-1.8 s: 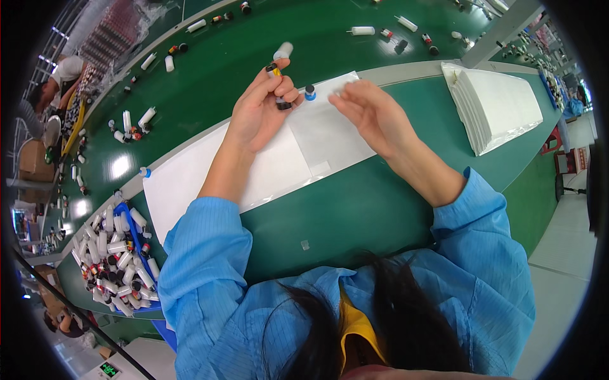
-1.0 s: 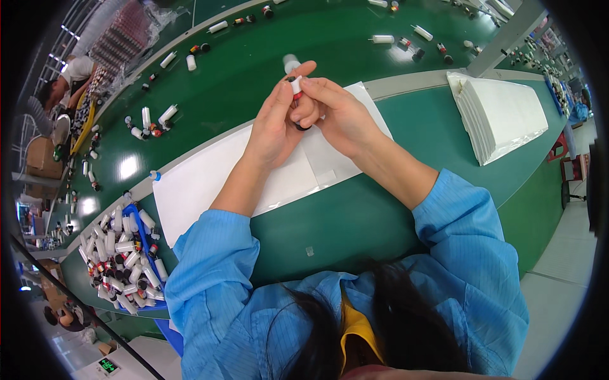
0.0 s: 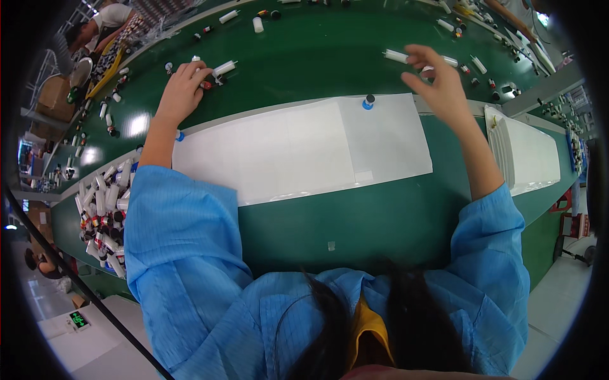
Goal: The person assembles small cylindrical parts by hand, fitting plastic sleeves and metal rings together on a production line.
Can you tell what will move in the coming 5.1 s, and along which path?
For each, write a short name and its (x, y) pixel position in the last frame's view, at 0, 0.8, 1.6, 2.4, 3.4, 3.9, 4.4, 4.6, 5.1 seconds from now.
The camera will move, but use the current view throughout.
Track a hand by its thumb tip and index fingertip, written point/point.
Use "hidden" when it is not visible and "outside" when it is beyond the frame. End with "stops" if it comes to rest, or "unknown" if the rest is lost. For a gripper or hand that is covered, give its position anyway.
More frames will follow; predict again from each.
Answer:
wired assembly with white cylinder and black cap: (417, 63) (473, 79) stops
wired assembly with white cylinder and black cap: (203, 82) (351, 81) (355, 78) (389, 86) (439, 68) stops
wired assembly with white cylinder and black cap: (220, 76) (220, 76) (220, 76) (220, 76) (220, 76) (326, 53) (328, 73) (308, 87) (322, 69)
small blue and black cylinder: (368, 102) (368, 102) (368, 102) hidden (385, 99) (367, 104) hidden hidden hidden
white adhesive strip: (364, 177) hidden (395, 82) (382, 86) hidden hidden hidden hidden hidden
left hand: (195, 81)/(205, 71) (338, 77)/(340, 73) (340, 72)/(347, 77) (374, 80)/(391, 79) (268, 64)/(268, 53) (296, 58)/(295, 53) (296, 68)/(304, 72) (278, 95)/(275, 94) (295, 64)/(305, 65)
right hand: (409, 77)/(411, 49) (372, 187)/(371, 181) (408, 84)/(408, 92) (398, 88)/(391, 96) (375, 101)/(382, 96) (362, 108)/(367, 105) (361, 103)/(360, 96) (357, 110)/(351, 105) (355, 110)/(353, 108)

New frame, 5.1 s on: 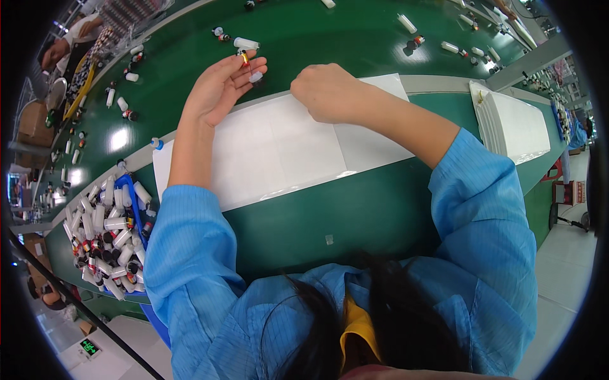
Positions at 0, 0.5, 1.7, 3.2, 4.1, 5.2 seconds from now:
wired assembly with white cylinder and black cap: (245, 60) (237, 78) (273, 73) (451, 42) stops
wired assembly with white cylinder and black cap: (229, 39) (229, 39) (229, 39) (230, 69) (250, 92) (266, 67)
white adhesive strip: hidden hidden hidden hidden (307, 70) (302, 53)
left hand: (241, 55)/(254, 54) (238, 78)/(249, 75) (278, 73)/(291, 52) (213, 68)/(216, 62) (249, 95)/(239, 89) (266, 69)/(289, 59)
right hand: (316, 97)/(313, 95) (318, 98)/(312, 99) (298, 66)/(295, 72) (304, 104)/(301, 103) (307, 76)/(319, 72) (317, 54)/(324, 61)

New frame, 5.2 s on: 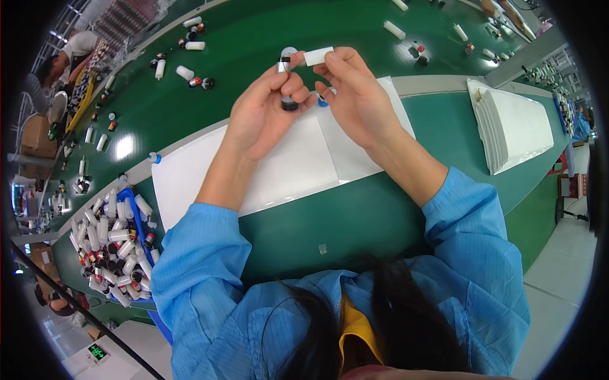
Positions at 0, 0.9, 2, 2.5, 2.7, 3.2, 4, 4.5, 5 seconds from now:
wired assembly with white cylinder and black cap: (285, 68) (300, 69) (298, 62) (339, 48) (370, 31) (419, 40) stops
wired assembly with white cylinder and black cap: (194, 82) (194, 82) (194, 82) (194, 82) (194, 82) (233, 53) (301, 56) (336, 51) (325, 46)
white adhesive strip: (318, 56) (304, 68) (300, 70) (336, 49) hidden hidden hidden hidden hidden
white adhesive strip: hidden hidden hidden hidden (304, 107) (308, 89) (317, 51) (306, 65) (317, 52)
left hand: (282, 71)/(302, 62) (293, 74)/(307, 52) (287, 68)/(312, 53) (297, 64)/(308, 77) (247, 48)/(248, 45) (222, 62)/(220, 56) (281, 61)/(301, 56) (300, 63)/(320, 55) (312, 41)/(348, 73)
right hand: (332, 57)/(337, 64) (317, 71)/(318, 76) (313, 68)/(307, 75) (340, 55)/(332, 34) (366, 40)/(367, 18) (310, 119)/(313, 116) (330, 56)/(336, 61) (322, 66)/(322, 74) (326, 48)/(319, 35)

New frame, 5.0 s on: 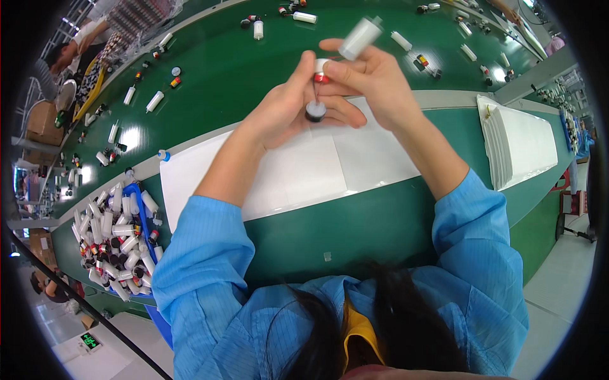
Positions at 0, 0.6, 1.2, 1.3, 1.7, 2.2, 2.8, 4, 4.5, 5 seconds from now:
wired assembly with white cylinder and black cap: (322, 73) (374, 48) (477, 73) stops
wired assembly with white cylinder and black cap: (255, 25) (253, 6) (247, 108) (248, 113) (246, 113) (250, 102) (334, 81) (392, 100) (405, 75) (415, 49)
wired assembly with white cylinder and black cap: (174, 84) (174, 84) (174, 84) (174, 84) (174, 84) (174, 84) (174, 84) (174, 84) (174, 84) (284, 36)
white adhesive strip: hidden hidden hidden hidden hidden (336, 94) (348, 72) (352, 99) (383, 74) hidden
left hand: (315, 57)/(353, 89) (256, 13)/(259, 6) (246, 110)/(245, 83) (240, 117)/(243, 95) (235, 112)/(243, 104) (248, 109)/(245, 96) (315, 78)/(329, 73) (339, 82)/(378, 95) (360, 41)/(370, 60) (283, 39)/(277, 38)
right hand: (328, 66)/(323, 50) (363, 62)/(368, 47) (322, 148)/(320, 144) (323, 147)/(321, 140) (326, 145)/(326, 135) (344, 93)/(346, 98) (358, 71)/(360, 79) (368, 99)/(352, 57) (382, 71)/(377, 49) (386, 62)/(391, 49)

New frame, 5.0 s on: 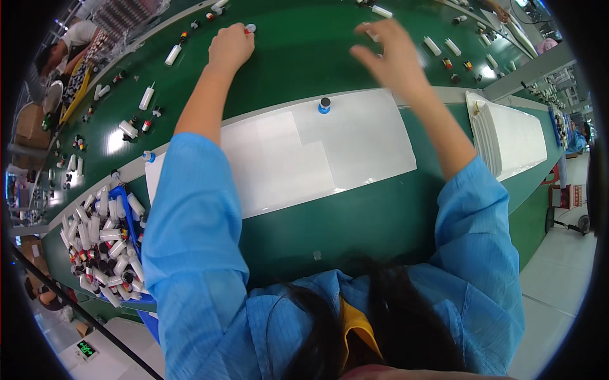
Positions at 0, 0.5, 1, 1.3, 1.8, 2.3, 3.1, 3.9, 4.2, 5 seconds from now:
wired assembly with white cylinder and black cap: (378, 43) (476, 69) stops
wired assembly with white cylinder and black cap: (247, 33) (237, 68) (270, 66) (304, 66) (337, 70) (374, 76) (387, 55) (449, 63) stops
wired assembly with white cylinder and black cap: (130, 129) (130, 129) (130, 129) (130, 129) (130, 129) (130, 129) (182, 92) (268, 61) (307, 71) (344, 70)
white adhesive strip: hidden hidden hidden (321, 138) (325, 66) (325, 68) hidden hidden hidden hidden
left hand: (246, 37)/(241, 36) (236, 68)/(233, 60) (270, 73)/(264, 63) (294, 68)/(303, 61) (313, 72)/(325, 52) (316, 63)/(333, 53) (215, 94)/(209, 89) (264, 66)/(261, 56) (301, 70)/(306, 72) (334, 77)/(346, 63)
right hand: (353, 57)/(359, 43) (321, 145)/(320, 135) (323, 151)/(318, 144) (337, 140)/(342, 136) (343, 62)/(338, 66) (343, 66)/(336, 71) (380, 50)/(384, 31) (338, 157)/(335, 152) (343, 153)/(346, 147) (383, 71)/(379, 77)

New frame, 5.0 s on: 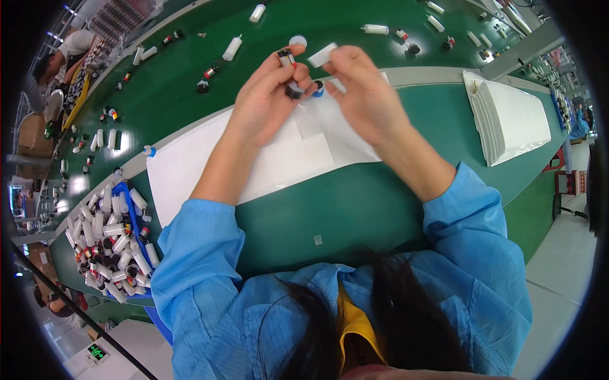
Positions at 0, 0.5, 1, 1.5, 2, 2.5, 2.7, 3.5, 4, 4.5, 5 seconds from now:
wired assembly with white cylinder and black cap: (287, 60) (301, 58) (335, 47) (363, 32) stops
wired assembly with white cylinder and black cap: (212, 70) (212, 70) (212, 70) (246, 47) (223, 57) (242, 46) (252, 60) (302, 63) (320, 56) (303, 55) (325, 61)
white adhesive strip: (323, 55) (302, 57) (332, 46) hidden hidden hidden hidden hidden hidden hidden hidden
white adhesive strip: hidden hidden hidden hidden hidden (347, 98) (342, 81) (328, 52) (315, 65) (300, 93) (316, 65)
left hand: (289, 67)/(303, 51) (291, 57)/(313, 48) (284, 57)/(289, 53) (248, 55)/(245, 48) (217, 64)/(221, 51) (236, 49)/(240, 35) (254, 60)/(256, 53) (291, 65)/(305, 67) (305, 74)/(324, 58) (284, 55)/(311, 52) (290, 53)/(327, 55)
right hand: (341, 54)/(339, 61) (316, 58)/(315, 67) (329, 53)/(331, 33) (328, 114)/(324, 107) (321, 148)/(322, 138) (355, 90)/(359, 98) (354, 75)/(354, 84) (342, 55)/(342, 62) (328, 70)/(329, 78) (315, 98)/(323, 91) (326, 69)/(328, 76)

